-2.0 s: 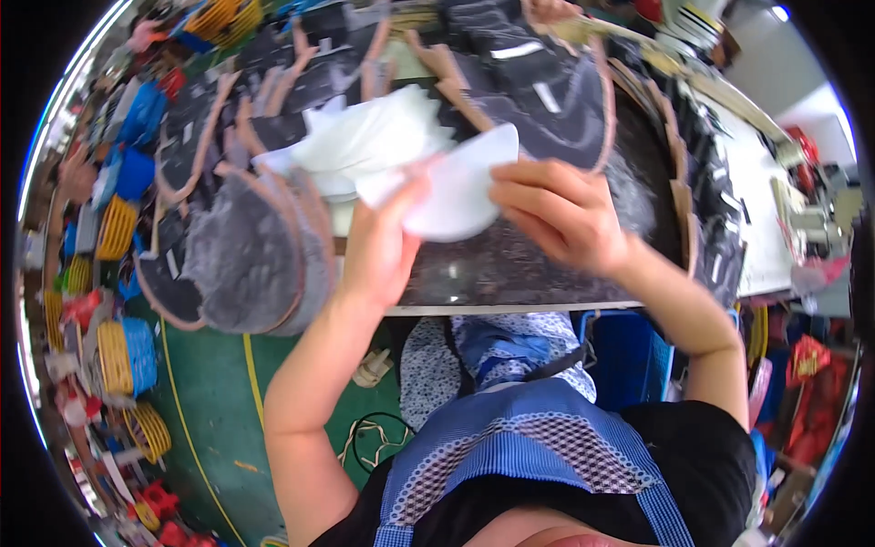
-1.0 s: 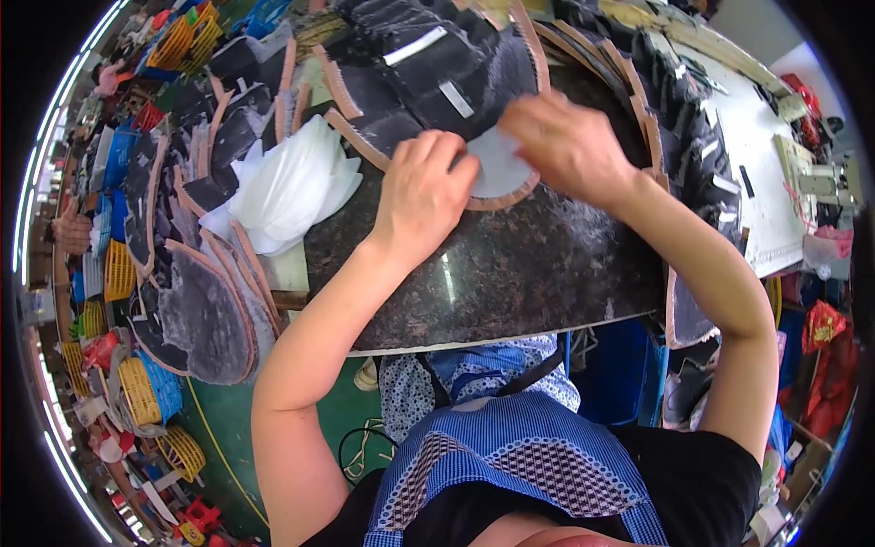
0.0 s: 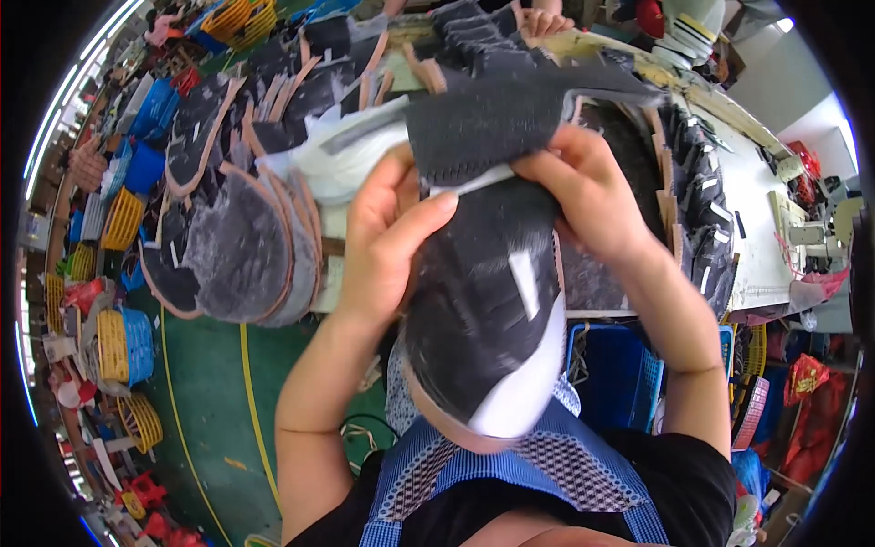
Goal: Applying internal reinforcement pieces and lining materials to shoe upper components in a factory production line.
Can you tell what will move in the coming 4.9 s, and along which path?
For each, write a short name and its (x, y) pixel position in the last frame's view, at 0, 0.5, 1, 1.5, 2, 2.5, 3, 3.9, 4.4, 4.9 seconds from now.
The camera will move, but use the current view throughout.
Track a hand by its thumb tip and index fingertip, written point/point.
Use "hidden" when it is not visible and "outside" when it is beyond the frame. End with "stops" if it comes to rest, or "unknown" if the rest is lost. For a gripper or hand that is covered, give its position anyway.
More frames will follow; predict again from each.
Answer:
black shoe upper with grey fur lining: (485, 287) (500, 256) (485, 272) (486, 272) (493, 278) (487, 267) (465, 271) (472, 280) (463, 287) (474, 284)
left hand: (464, 194)/(460, 141) (421, 233)/(442, 205) (421, 236)/(444, 212) (425, 202)/(447, 204) (456, 269)/(452, 231) (469, 341)/(470, 290) (431, 247)/(405, 223) (426, 261)/(393, 261) (405, 278)/(378, 248) (478, 319)/(468, 275)
right hand: (521, 164)/(503, 169) (480, 196)/(464, 184) (493, 213)/(478, 200) (545, 223)/(542, 224) (532, 280)/(539, 296) (534, 236)/(558, 227) (482, 229)/(480, 201) (469, 238)/(476, 212) (456, 231)/(460, 196) (457, 223)/(461, 193)

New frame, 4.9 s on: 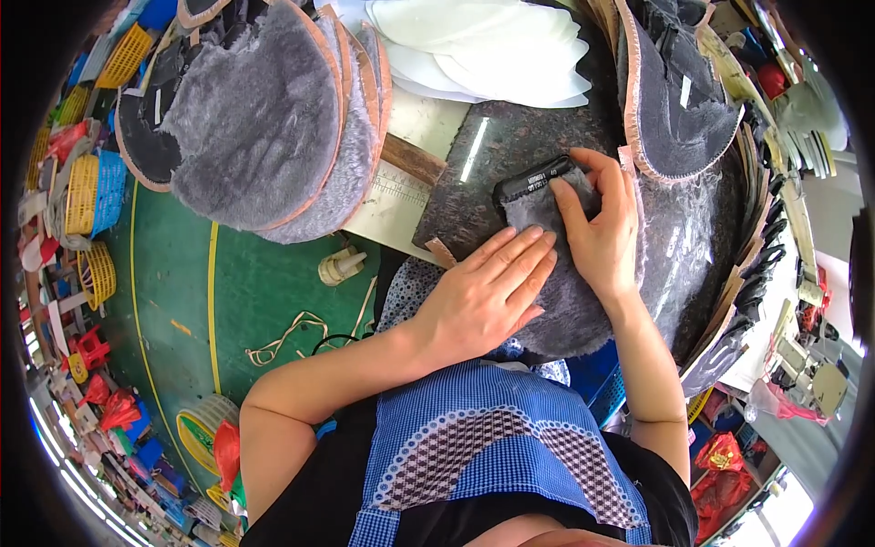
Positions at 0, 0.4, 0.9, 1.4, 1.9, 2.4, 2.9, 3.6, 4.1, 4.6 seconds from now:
black shoe upper with grey fur lining: (554, 273) (542, 268) (542, 272) (551, 271) (585, 285) (346, 181) (316, 126) (341, 158) (301, 97) (290, 93)
stack of fur-lined shoe uppers: (271, 123) (271, 123) (271, 123) (271, 123) (263, 127) (187, 152) (259, 164) (292, 176) (306, 154) (293, 141)
left hand: (536, 308)/(548, 256) (494, 219)/(496, 192) (486, 204)/(508, 186) (458, 213)/(464, 197) (207, 107)/(195, 119) (246, 132)/(229, 126) (230, 189)/(231, 172) (311, 203)/(253, 185) (222, 152)/(204, 150) (564, 177)/(578, 161)
right hand: (558, 188)/(580, 158) (561, 186)/(587, 160) (519, 217)/(537, 210) (565, 212)/(581, 157) (585, 199)/(589, 185) (284, 91)/(272, 66) (244, 63)/(261, 20) (284, 71)/(312, 31) (372, 110)/(373, 81) (750, 373)/(756, 368)

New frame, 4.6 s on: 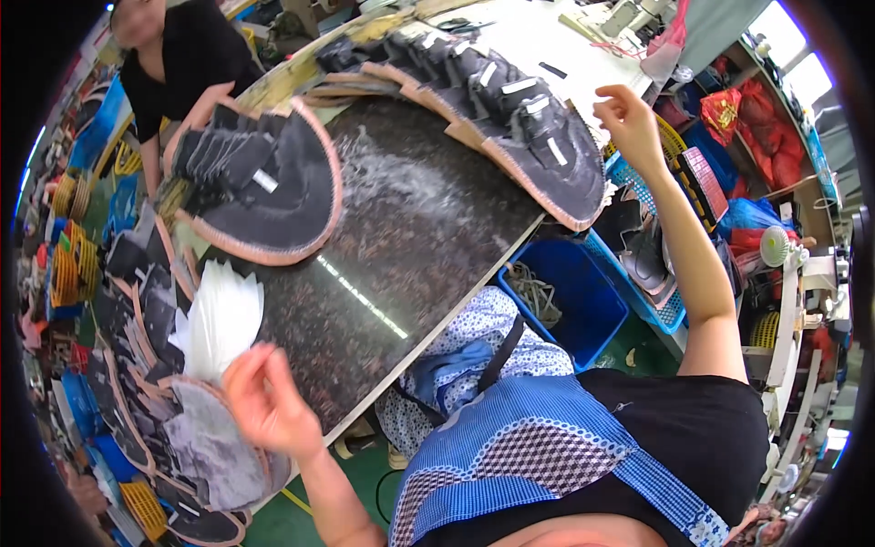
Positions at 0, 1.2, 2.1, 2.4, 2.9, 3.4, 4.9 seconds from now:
white crescent reinforcement piece: hidden hidden hidden hidden (203, 337) (191, 334) (396, 344)
left hand: (275, 364)/(260, 361) (253, 410)/(221, 395) (280, 391)/(251, 385) (328, 356)/(298, 352) (263, 335)/(219, 347) (207, 344)/(196, 334) (362, 367)/(358, 380)
right hand: (587, 107)/(585, 96) (215, 360)/(201, 344) (232, 342)/(223, 329) (233, 343)/(225, 331) (210, 329)/(210, 319) (199, 332)/(207, 322) (419, 311)/(436, 299)

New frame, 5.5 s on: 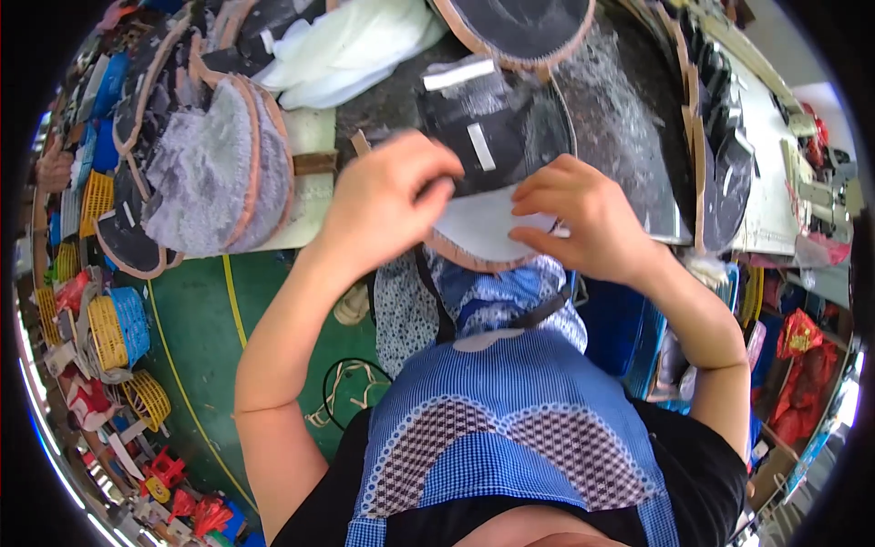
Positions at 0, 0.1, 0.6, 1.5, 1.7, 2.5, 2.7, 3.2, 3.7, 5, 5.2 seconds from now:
black shoe upper with grey fur lining: (485, 153) (485, 153) (471, 131) (485, 185) (483, 179) (492, 187) (485, 178) (477, 175) (186, 175) (183, 181) (183, 181)
black shoe upper with grey fur lining: (725, 198) (725, 198) (725, 198) (725, 198) (725, 198) (725, 198) (725, 198) (725, 198) (736, 211) (484, 147) (484, 147)
left hand: (441, 176)/(438, 154) (430, 124)/(412, 97) (400, 56)/(376, 36) (395, 150)/(423, 121) (391, 130)/(421, 116) (441, 201)/(466, 154) (481, 274)/(508, 201) (415, 268)/(459, 241) (203, 244)/(193, 196) (394, 101)/(337, 75) (360, 92)/(314, 53)
right hand: (524, 216)/(522, 188) (516, 131)/(519, 105) (474, 36)/(459, 36) (495, 101)/(471, 94) (565, 115)/(553, 114) (542, 195)/(552, 207) (543, 176)/(572, 172) (576, 123)/(595, 120) (775, 198)/(776, 180) outside outside

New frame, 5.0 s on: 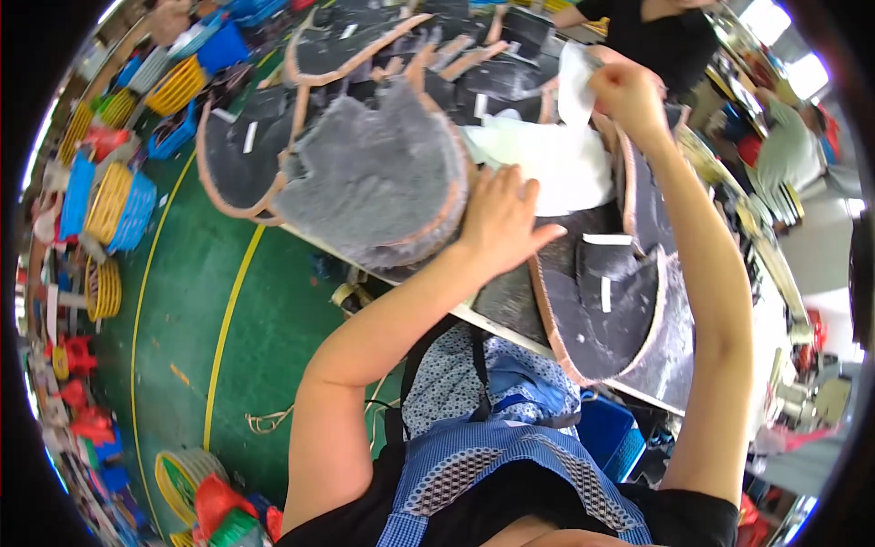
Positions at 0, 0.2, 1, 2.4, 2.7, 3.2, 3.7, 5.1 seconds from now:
black shoe upper with grey fur lining: (604, 304) (604, 304) (604, 304) (571, 293) (576, 295) (582, 285) (589, 317) (618, 315)
white crescent reinforcement piece: (576, 85) (651, 124) (591, 341) (558, 357) (563, 362) (595, 352) hidden hidden
left hand: (557, 230)/(527, 181) (580, 231)/(545, 164) (569, 336)/(553, 330) (546, 254)/(558, 191) (576, 264)/(563, 189) (562, 271)/(570, 255) (549, 245)/(569, 252) (580, 359)/(611, 352)
right hand: (595, 82)/(596, 86) (701, 143)/(686, 139) (619, 348)/(626, 358) (578, 246)/(576, 232) (599, 259)/(595, 240) (603, 264)/(598, 253) (664, 270)/(641, 268) (672, 313)/(677, 321)

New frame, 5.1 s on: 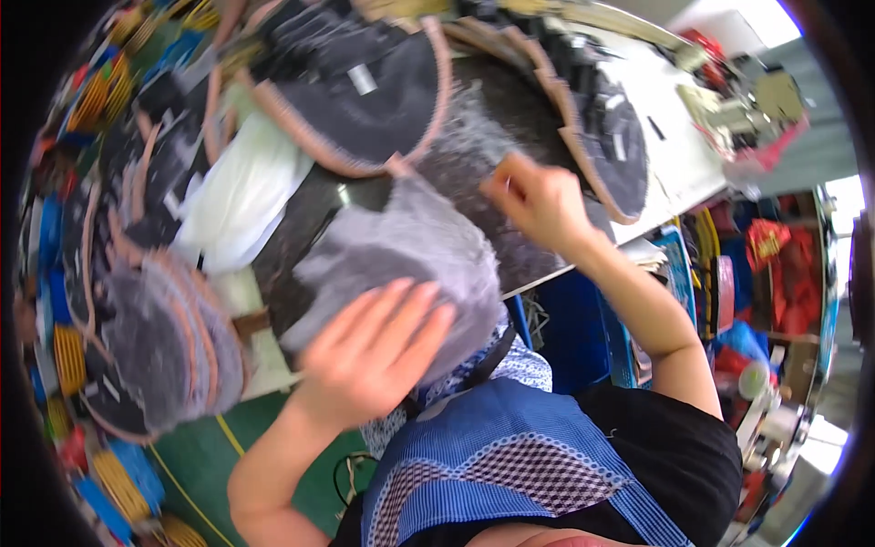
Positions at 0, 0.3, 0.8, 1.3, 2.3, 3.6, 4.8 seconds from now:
black shoe upper with grey fur lining: (403, 273) (120, 323) (153, 337) stops
black shoe upper with grey fur lining: (611, 161) (622, 166) (452, 275) (390, 274) (390, 274) (390, 274) (377, 273)
white crescent reinforcement piece: hidden hidden hidden hidden (236, 52) (429, 314) (430, 312)
left hand: (409, 346)/(433, 315) (158, 400)/(144, 369) (187, 334)/(167, 318) (351, 243)/(272, 207) (222, 198)/(173, 191) (391, 320)/(382, 310) (330, 240)/(302, 190)
right hand: (507, 178)/(523, 177) (631, 124)/(618, 92) (497, 175)/(465, 141) (231, 222)/(223, 213) (292, 21)/(289, 32) (462, 299)/(460, 287) (349, 202)/(335, 195)

